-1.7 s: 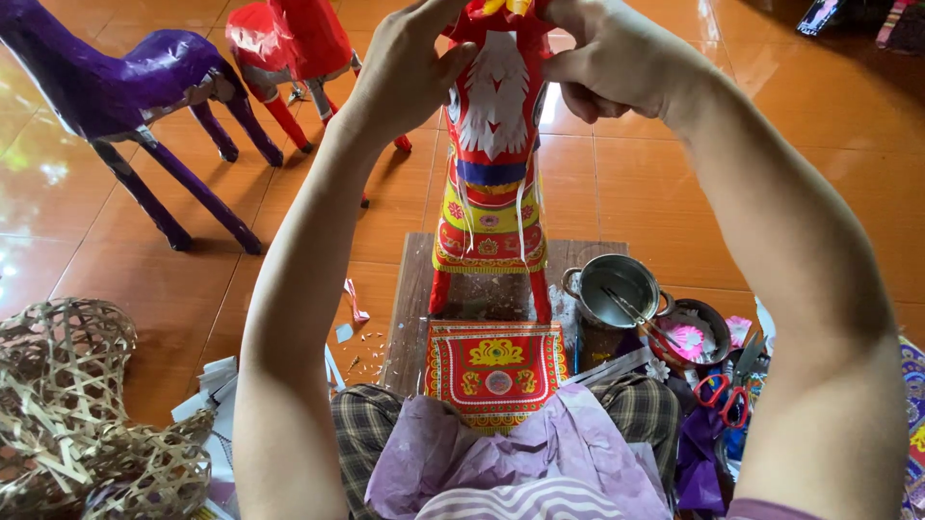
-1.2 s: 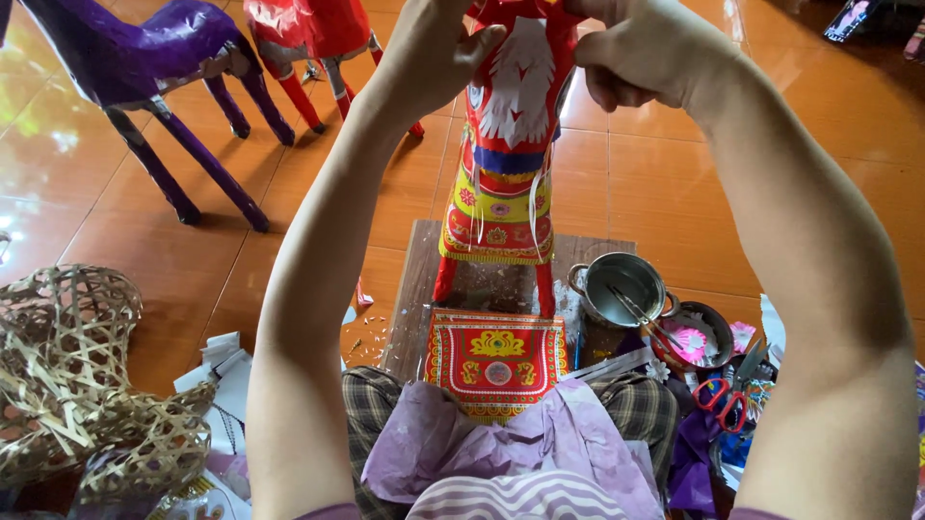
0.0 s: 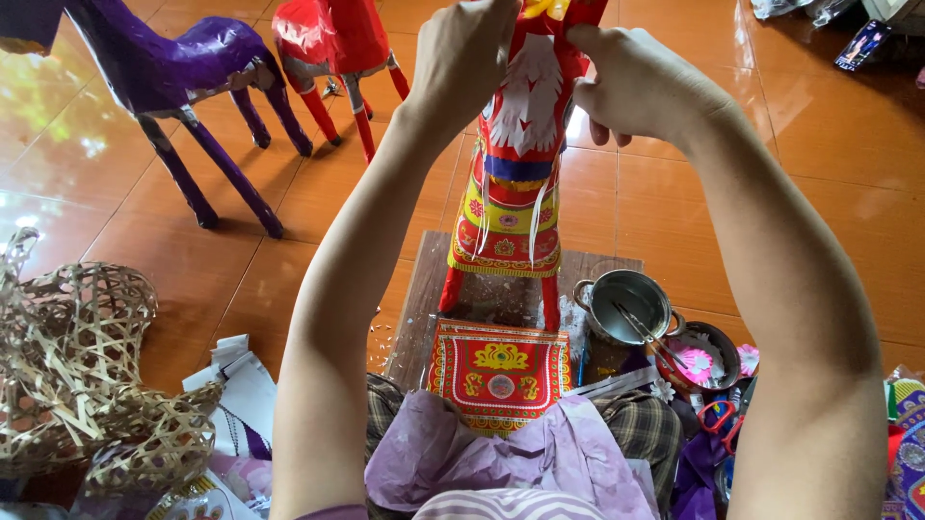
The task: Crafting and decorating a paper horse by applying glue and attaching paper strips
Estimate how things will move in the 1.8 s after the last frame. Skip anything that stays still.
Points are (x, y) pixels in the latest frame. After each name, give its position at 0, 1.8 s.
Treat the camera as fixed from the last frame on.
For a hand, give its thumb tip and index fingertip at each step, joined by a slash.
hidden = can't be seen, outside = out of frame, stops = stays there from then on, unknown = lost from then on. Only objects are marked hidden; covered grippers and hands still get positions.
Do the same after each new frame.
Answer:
red folded paper horse ears: (581, 17) (585, 43)
left hand: (508, 18)/(514, 1) outside
right hand: (596, 88)/(565, 58) (585, 72)/(572, 19)

